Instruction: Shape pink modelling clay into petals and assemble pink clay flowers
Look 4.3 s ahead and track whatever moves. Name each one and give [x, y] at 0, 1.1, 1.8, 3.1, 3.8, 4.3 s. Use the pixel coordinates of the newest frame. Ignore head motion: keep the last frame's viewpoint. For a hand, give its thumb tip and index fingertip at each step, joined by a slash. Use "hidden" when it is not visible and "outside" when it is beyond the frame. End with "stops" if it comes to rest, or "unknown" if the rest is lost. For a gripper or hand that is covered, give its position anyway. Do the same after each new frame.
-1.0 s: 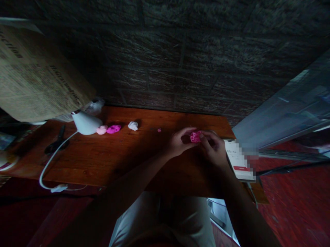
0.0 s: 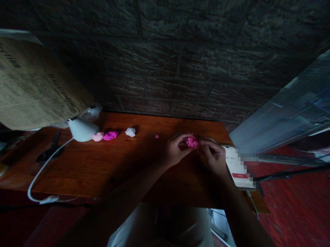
pink clay flower: [192, 142] [191, 141] [190, 140] [192, 142] [189, 136] [188, 134]
left hand: [196, 149]/[193, 137] [193, 146]/[194, 137] [194, 145]/[193, 136] [189, 147]/[194, 135] [189, 141]/[187, 132] [190, 141]/[189, 131]
right hand: [200, 144]/[196, 143] [197, 144]/[195, 142] [197, 144]/[196, 137] [197, 143]/[194, 140] [196, 134]/[192, 132] [194, 139]/[191, 132]

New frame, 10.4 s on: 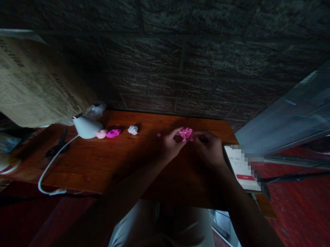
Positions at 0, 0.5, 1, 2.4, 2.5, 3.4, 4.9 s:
right hand: [193, 137]/[191, 134] [196, 136]/[193, 134] [193, 138]/[191, 136] [200, 133]/[199, 132] [197, 136]/[196, 134] [190, 139]/[188, 135] [190, 140]/[189, 136]

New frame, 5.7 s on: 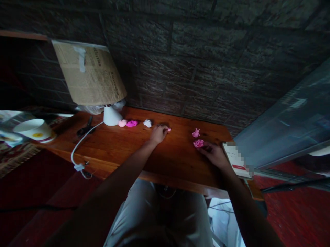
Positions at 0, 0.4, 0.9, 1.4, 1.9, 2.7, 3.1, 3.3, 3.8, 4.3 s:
pink clay flower: [199, 143] [199, 140] [198, 137] [198, 137] [200, 139] [197, 136] [197, 137] [199, 137] stops
left hand: [167, 131]/[170, 131] [168, 130]/[170, 130] [171, 129]/[170, 131] [169, 129]/[169, 129] [169, 129]/[172, 128] [169, 128]/[171, 128] [169, 128]/[171, 127] [170, 129]/[173, 128] [173, 130]/[174, 128] [177, 131]/[175, 127]
right hand: [198, 148]/[197, 145] [198, 144]/[198, 142] [197, 141]/[196, 139] [197, 142]/[198, 138] [198, 143]/[200, 138] [197, 141]/[200, 135] [199, 142]/[204, 135] [202, 141]/[208, 137] [203, 138]/[206, 135] [175, 128]/[174, 129]

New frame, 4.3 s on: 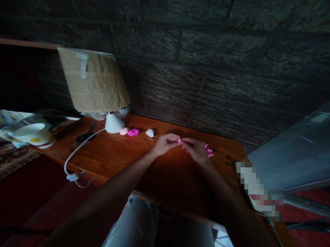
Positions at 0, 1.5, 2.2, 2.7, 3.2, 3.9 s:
small pink clay lump: [179, 141] [162, 123] [172, 134] [179, 143] stops
left hand: [181, 145]/[180, 139] [164, 125]/[165, 126] [180, 145]/[181, 144] [152, 131]/[157, 129] [182, 142]/[184, 138] [181, 143]/[183, 141]

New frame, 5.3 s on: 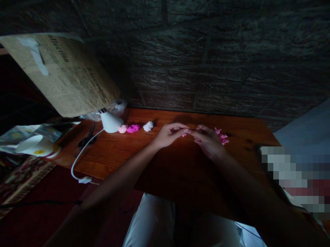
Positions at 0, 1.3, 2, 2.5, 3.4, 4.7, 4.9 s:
left hand: [188, 131]/[189, 130] [188, 133]/[190, 131] [183, 124]/[182, 126] [184, 126]/[181, 128] [184, 125]/[186, 120] [186, 127]/[192, 127] [187, 129]/[192, 129]
right hand: [187, 132]/[196, 131] [187, 133]/[191, 127] [189, 128]/[191, 128] [188, 129]/[190, 130] [190, 126]/[191, 128] [185, 132]/[185, 132] [184, 133]/[183, 134]

